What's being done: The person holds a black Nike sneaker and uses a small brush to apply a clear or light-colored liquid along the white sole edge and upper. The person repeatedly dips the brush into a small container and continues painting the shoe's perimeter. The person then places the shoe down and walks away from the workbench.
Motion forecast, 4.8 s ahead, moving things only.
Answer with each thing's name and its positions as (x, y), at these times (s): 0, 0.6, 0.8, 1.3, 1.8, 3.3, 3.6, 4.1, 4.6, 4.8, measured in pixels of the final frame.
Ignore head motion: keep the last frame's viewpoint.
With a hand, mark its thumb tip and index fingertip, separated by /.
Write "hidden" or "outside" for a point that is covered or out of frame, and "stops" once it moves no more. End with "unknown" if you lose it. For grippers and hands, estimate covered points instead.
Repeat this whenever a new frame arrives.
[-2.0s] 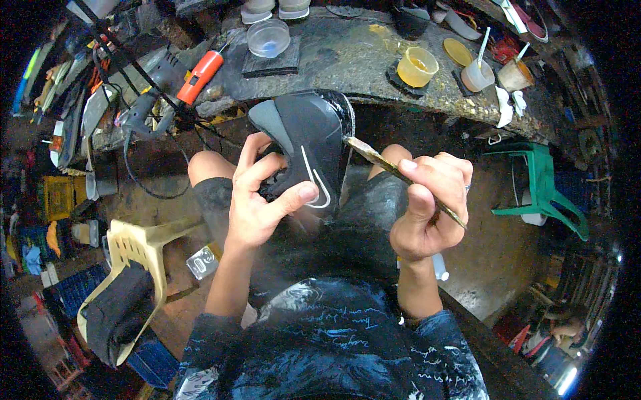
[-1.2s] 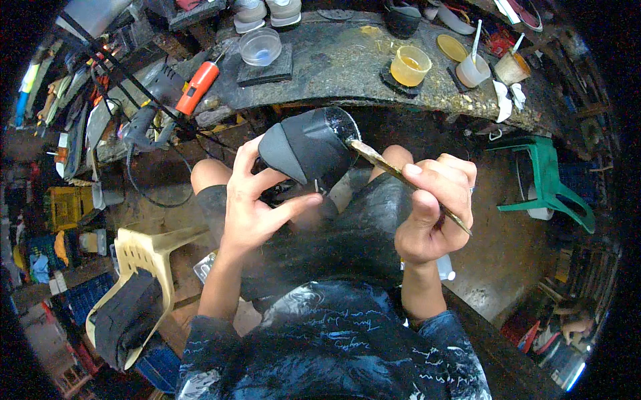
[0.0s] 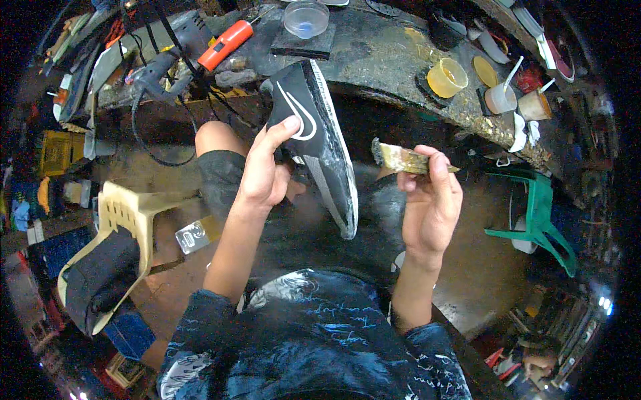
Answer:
small glue-stained brush: (413, 161) (396, 169) (396, 168) (395, 176) (395, 184) (384, 197) (388, 196) (397, 201) (393, 195) (397, 190)
left hand: (291, 116)/(304, 110) (302, 130)/(295, 122) (306, 133)/(297, 125) (307, 130)/(298, 122) (316, 132)/(298, 121) (320, 129)/(298, 119) (315, 126)/(302, 119) (310, 118)/(306, 115) (316, 125)/(302, 117) (316, 127)/(304, 119)
right hand: (445, 158)/(418, 149) (415, 169)/(405, 157) (412, 169)/(401, 157) (409, 175)/(400, 162) (403, 183)/(397, 171) (375, 210)/(383, 190) (382, 209)/(387, 189) (392, 210)/(396, 195) (386, 201)/(390, 190) (391, 195)/(394, 184)

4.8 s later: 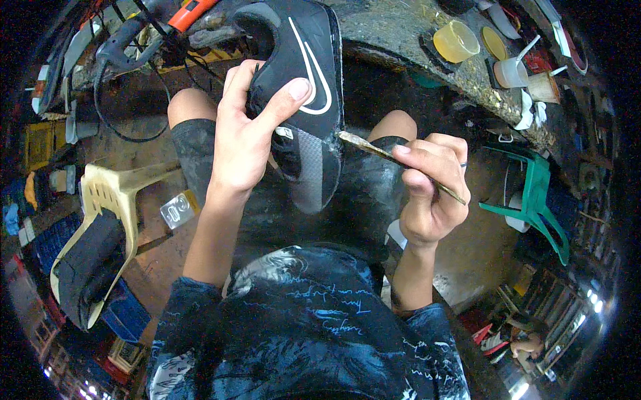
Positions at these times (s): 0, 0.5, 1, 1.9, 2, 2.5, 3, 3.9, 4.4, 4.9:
black and gray Nike sneaker: (306, 111) (297, 114) (301, 111) (295, 104) (295, 103) (292, 102) (288, 99) (286, 104) (288, 104) (294, 108)
small glue-stained brush: (403, 163) (398, 159) (387, 143) (376, 191) (377, 193) (386, 189) (389, 207) (384, 195) (389, 209) (397, 188)
left hand: (302, 85)/(289, 76) (265, 72)/(282, 66) (267, 71)/(288, 64) (264, 62)/(265, 56) (256, 60)/(268, 53) (252, 60)/(268, 54) (256, 58)/(262, 54) (254, 61)/(271, 54) (253, 60)/(268, 54) (263, 62)/(272, 53)
right hand: (394, 169)/(399, 155) (432, 154)/(408, 144) (407, 142)/(391, 128) (364, 193)/(380, 185) (378, 202)/(383, 181) (395, 188)/(391, 174) (400, 208)/(395, 192) (399, 196)/(393, 179) (401, 209)/(395, 196) (417, 193)/(407, 174)

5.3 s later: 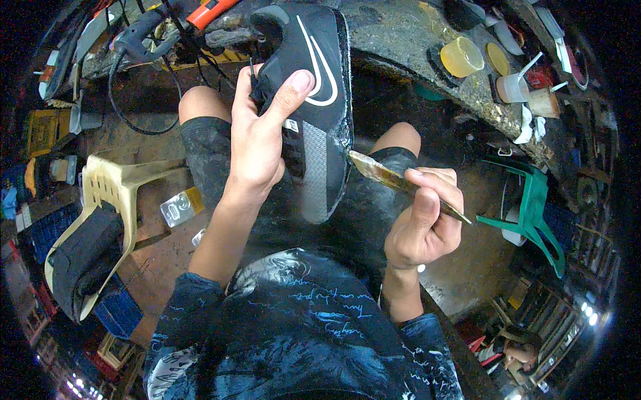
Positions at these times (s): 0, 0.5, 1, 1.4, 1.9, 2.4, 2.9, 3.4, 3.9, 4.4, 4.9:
black and gray Nike sneaker: (314, 114) (313, 113) (295, 127) (291, 128) (301, 128) (309, 137) (315, 135) (313, 136) (311, 136) (312, 134) (317, 134)
small glue-stained brush: (408, 186) (410, 175) (491, 117) (487, 55) (492, 80) (447, 140) (402, 178) (400, 176) (403, 172) (410, 183) (413, 191)
left hand: (305, 74)/(289, 62) (312, 85)/(285, 70) (252, 78)/(298, 87) (264, 96)/(283, 96) (280, 83)/(263, 85) (316, 168)/(281, 91) (324, 184)/(284, 96) (322, 188)/(280, 94) (319, 186)/(277, 95) (323, 180)/(278, 91) (325, 172)/(285, 89)
right hand: (422, 187)/(415, 175) (418, 173)/(412, 160) (511, 131)/(499, 112) (486, 45)/(487, 49) (511, 78)/(499, 76) (473, 133)/(449, 129) (432, 167)/(409, 165) (425, 167)/(405, 163) (423, 163)/(406, 160) (428, 173)/(414, 169) (426, 185)/(418, 179)

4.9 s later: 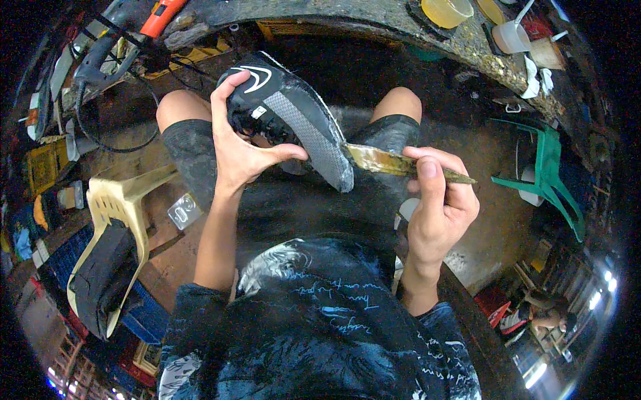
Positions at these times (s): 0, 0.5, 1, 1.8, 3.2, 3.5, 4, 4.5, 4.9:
black and gray Nike sneaker: (290, 116) (294, 112) (319, 112) (325, 108) (329, 106) (326, 105) (316, 113) (302, 112) (291, 117)
small glue-stained brush: (408, 166) (411, 181) (422, 189) (418, 193) (400, 182) (412, 187) (418, 189) (418, 196) (417, 199)
left hand: (306, 156)/(249, 75) (308, 146)/(254, 72) (326, 131)/(274, 70) (329, 117)/(283, 70) (327, 112)/(285, 87) (325, 112)/(281, 84) (322, 126)/(273, 76) (314, 134)/(258, 69) (307, 151)/(252, 73)
right hand: (422, 157)/(412, 151) (416, 177)/(417, 168) (420, 189)/(428, 176) (419, 198)/(424, 184) (392, 190)/(400, 179) (404, 189)/(414, 179) (426, 204)/(428, 182) (431, 213)/(425, 186) (435, 215)/(427, 189)

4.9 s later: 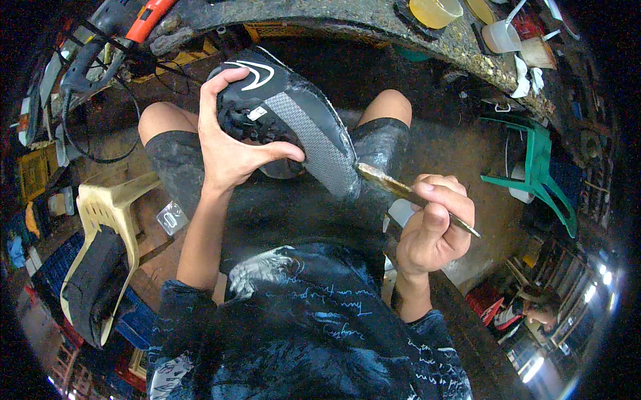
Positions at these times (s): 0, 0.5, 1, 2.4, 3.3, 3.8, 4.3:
black and gray Nike sneaker: (287, 118) (290, 118) (285, 127) (313, 78) (318, 84) (319, 83) (318, 76)
small glue-stained brush: (416, 198) (417, 198) (409, 191) (464, 79) (466, 95) (460, 118) (445, 123)
left hand: (303, 152)/(248, 74) (303, 159)/(247, 73) (300, 179)/(248, 83) (305, 128)/(274, 73) (305, 132)/(272, 78) (310, 129)/(274, 81) (306, 121)/(268, 77)
right hand: (435, 213)/(425, 188) (432, 211)/(424, 189) (421, 197)/(416, 179) (509, 90)/(475, 66) (492, 105)/(477, 84) (462, 123)/(468, 108) (438, 130)/(454, 119)

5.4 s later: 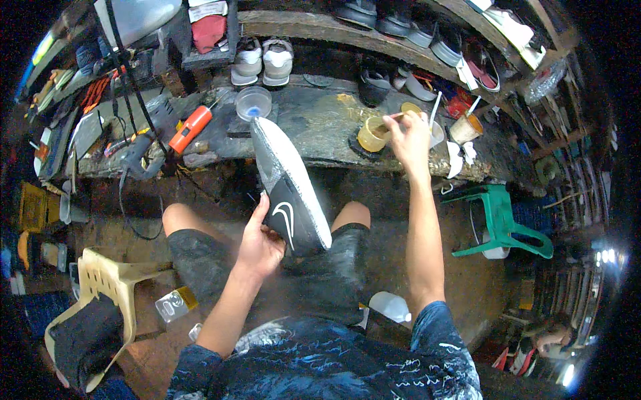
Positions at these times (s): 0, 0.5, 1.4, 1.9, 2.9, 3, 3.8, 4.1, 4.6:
black and gray Nike sneaker: (289, 188) (288, 192) (302, 200) (303, 202) (302, 201) (301, 200) (306, 215) (307, 208) (299, 205)
small glue-stained brush: (393, 120) (399, 141) (407, 178) (405, 191) (410, 210) (411, 210) (400, 182) (402, 183) (411, 205)
left hand: (259, 195)/(283, 193) (270, 207)/(265, 192) (290, 233)/(271, 194) (290, 241)/(270, 202) (288, 238)/(270, 198) (288, 237)/(270, 198) (288, 239)/(279, 204) (291, 241)/(274, 203) (271, 227)/(263, 209)
right hand: (390, 118)/(396, 117) (406, 146)/(408, 142) (430, 170)/(415, 167) (429, 185)/(416, 179) (424, 206)/(419, 198) (428, 204)/(420, 197) (421, 173)/(407, 169) (426, 176)/(412, 172) (440, 200)/(422, 193)

